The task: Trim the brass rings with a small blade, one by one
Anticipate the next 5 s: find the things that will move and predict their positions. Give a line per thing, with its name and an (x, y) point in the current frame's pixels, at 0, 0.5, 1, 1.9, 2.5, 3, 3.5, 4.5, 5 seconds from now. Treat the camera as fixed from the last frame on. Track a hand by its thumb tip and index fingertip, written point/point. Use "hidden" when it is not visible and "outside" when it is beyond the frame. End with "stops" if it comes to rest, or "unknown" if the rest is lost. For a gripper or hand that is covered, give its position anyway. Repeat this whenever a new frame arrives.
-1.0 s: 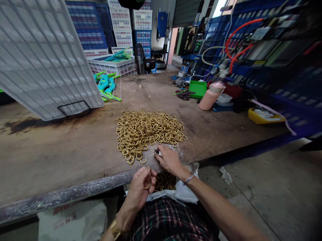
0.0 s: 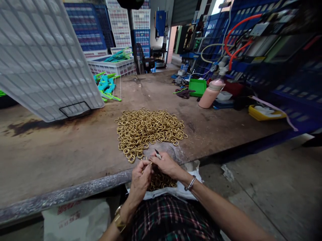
small trimming blade: (158, 155) (158, 155) (151, 165) (149, 145) (154, 151) (156, 153) (156, 156) (151, 161) (150, 163)
bunch of brass rings: hidden hidden hidden (142, 179) (143, 172) hidden hidden hidden hidden
brass ring: hidden hidden hidden hidden (149, 153) (149, 156) (151, 155) (149, 159) (147, 162)
left hand: (152, 164)/(152, 167) (150, 163)/(150, 169) (149, 164)/(148, 169) (145, 165)/(146, 168) (146, 158)/(146, 159) unknown
right hand: (152, 159)/(152, 162) (152, 156)/(153, 162) (156, 167)/(150, 166) (150, 147)/(151, 145) (154, 152)/(152, 149) (151, 152)/(151, 157) (157, 158)/(154, 157) (156, 162)/(151, 159) (154, 164)/(150, 164)

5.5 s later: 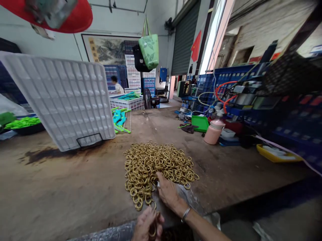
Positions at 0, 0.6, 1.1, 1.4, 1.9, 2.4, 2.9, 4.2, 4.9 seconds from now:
small trimming blade: (158, 184) (164, 189) (166, 205) (169, 203) (163, 213) (165, 189) (162, 179) (167, 202) (161, 212)
bunch of brass rings: (153, 228) (150, 224) hidden hidden hidden hidden (157, 236) hidden hidden
brass ring: hidden hidden (157, 206) (159, 209) (161, 211) (171, 220) hidden hidden hidden
left hand: (157, 208)/(159, 217) (151, 203)/(151, 209) (158, 208)/(159, 215) (160, 210)/(160, 218) (162, 210)/(160, 220) (169, 220)/(172, 234) (160, 215)/(159, 217) (159, 206)/(159, 213) (159, 207)/(158, 213)
right hand: (163, 188)/(158, 177) (163, 190)/(160, 187) (159, 203)/(160, 211) (161, 203)/(161, 212) (168, 218)/(162, 217) (169, 196)/(164, 190) (165, 181)/(162, 178) (160, 202)/(159, 206) (165, 216)/(160, 214)

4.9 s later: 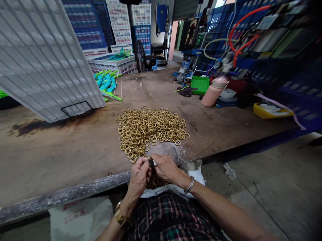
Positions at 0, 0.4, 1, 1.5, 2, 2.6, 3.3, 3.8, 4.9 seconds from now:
small trimming blade: (152, 163) (152, 163) (160, 150) (182, 135) (166, 140) (158, 148) (158, 147) (152, 154) (154, 155)
brass ring: (149, 160) (149, 160) (158, 168) hidden hidden hidden hidden hidden hidden
left hand: (150, 160)/(149, 164) (150, 161)/(149, 166) (156, 168)/(155, 175) (151, 164)/(152, 164) (152, 162)/(150, 165) (148, 150)/(149, 152) (150, 152)/(151, 155) (150, 152)/(150, 156) (150, 155)/(150, 160)
right hand: (156, 164)/(152, 164) (156, 164)/(151, 162) (165, 153)/(161, 149) (181, 134)/(181, 132) (163, 140)/(161, 140) (152, 148)/(151, 150) (152, 146)/(151, 151) (155, 155)/(152, 154) (156, 157)/(152, 155)

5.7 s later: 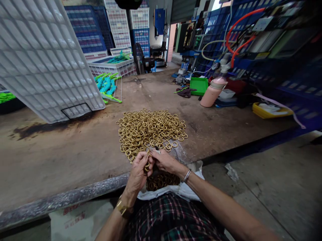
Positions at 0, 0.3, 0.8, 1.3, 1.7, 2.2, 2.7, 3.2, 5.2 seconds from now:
small trimming blade: (157, 149) (157, 149) (156, 153) (156, 150) (157, 150) (152, 161) (152, 163) (171, 168) (193, 174)
bunch of brass rings: (147, 166) (144, 170) (145, 171) (146, 172) (146, 172) (147, 181) (148, 189) (149, 198) (181, 198)
left hand: (148, 155)/(148, 158) (145, 156)/(146, 159) (146, 157)/(145, 160) (149, 158)/(148, 160) (148, 158)/(148, 162) (148, 158)/(148, 163) (148, 159)/(148, 165) (158, 184)/(156, 189) (182, 202)/(188, 202)
right hand: (150, 152)/(152, 159) (151, 152)/(151, 155) (148, 153)/(148, 155) (148, 153)/(151, 157) (151, 152)/(149, 156) (155, 162)/(150, 160) (154, 163)/(151, 161) (169, 170)/(166, 171) (185, 169)/(182, 172)

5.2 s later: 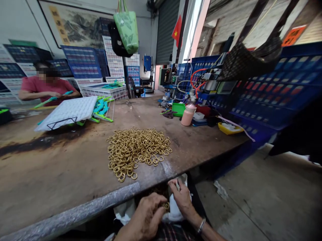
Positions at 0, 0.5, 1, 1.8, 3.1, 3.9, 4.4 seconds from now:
small trimming blade: (178, 185) (168, 190) (164, 159) (161, 163) (154, 180) (147, 193) (139, 179)
brass ring: hidden hidden hidden (154, 167) (146, 184) (144, 187) (136, 190)
right hand: (170, 181)/(168, 186) (162, 185)/(159, 188) (162, 160)/(161, 156) (155, 163)/(154, 164) (149, 179)/(147, 184) (147, 193)/(145, 192) (139, 179)/(140, 175)

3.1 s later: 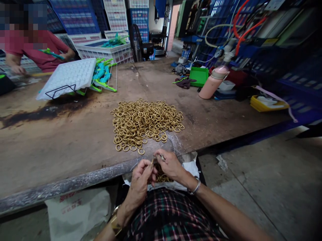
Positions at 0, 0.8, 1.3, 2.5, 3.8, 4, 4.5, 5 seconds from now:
small trimming blade: (162, 157) (153, 167) (145, 154) (153, 153) (149, 159) (151, 148) (146, 144) (150, 152)
brass ring: (153, 161) (151, 164) (143, 167) hidden hidden hidden hidden hidden
brass ring: (141, 151) (141, 151) (141, 151) (146, 160) (147, 165) (148, 165) (136, 173) hidden
left hand: (152, 164)/(153, 169) (151, 165)/(150, 171) (143, 165)/(146, 170) (144, 162)/(145, 164) (148, 169)/(148, 178) (146, 166)/(149, 175) (133, 160)/(138, 166) (137, 153)/(139, 152)
right hand: (157, 157)/(154, 160) (154, 168)/(151, 166) (146, 154)/(146, 150) (145, 154)/(147, 161) (154, 161)/(150, 160) (154, 151)/(150, 147) (150, 142)/(147, 142) (141, 152)/(144, 157)

